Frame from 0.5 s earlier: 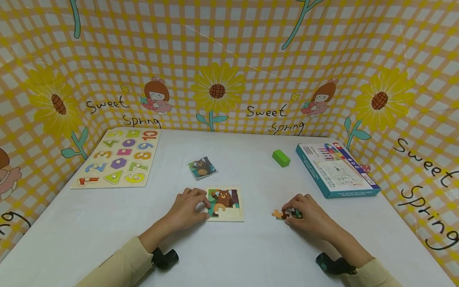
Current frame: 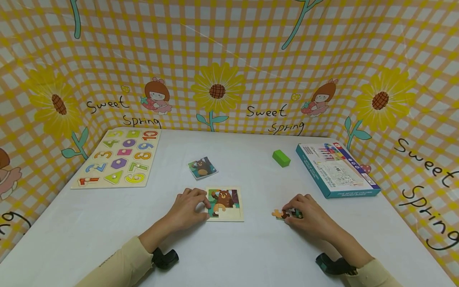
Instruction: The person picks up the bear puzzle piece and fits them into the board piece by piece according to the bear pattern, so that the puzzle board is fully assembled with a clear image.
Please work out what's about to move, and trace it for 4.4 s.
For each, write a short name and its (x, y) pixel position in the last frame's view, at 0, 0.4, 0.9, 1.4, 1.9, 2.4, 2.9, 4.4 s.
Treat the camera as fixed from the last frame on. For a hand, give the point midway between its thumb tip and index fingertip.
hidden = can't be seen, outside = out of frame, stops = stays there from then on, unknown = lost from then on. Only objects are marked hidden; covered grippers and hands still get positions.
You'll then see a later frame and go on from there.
orange and brown jigsaw piece: (279, 214) (274, 213) (258, 210) (239, 211) (228, 211) stops
left hand: (222, 211) (222, 211) (222, 211) (222, 211) (222, 211) (222, 211) (222, 211) (233, 212)
right hand: (295, 214) (290, 212) (275, 211) (256, 211) (245, 211) (241, 211) stops

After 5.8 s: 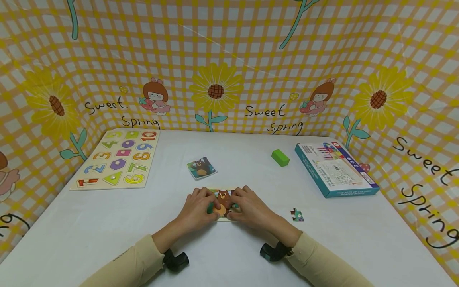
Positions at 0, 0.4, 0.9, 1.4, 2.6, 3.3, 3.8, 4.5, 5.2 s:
teal jigsaw corner piece: (297, 215) (297, 215) (297, 215) (297, 215) (297, 214) (294, 212) (276, 210) (246, 210) (238, 211)
right hand: (239, 212) (240, 210) (261, 203) (290, 206) (310, 216) (308, 214) (290, 210) (261, 211) (252, 211)

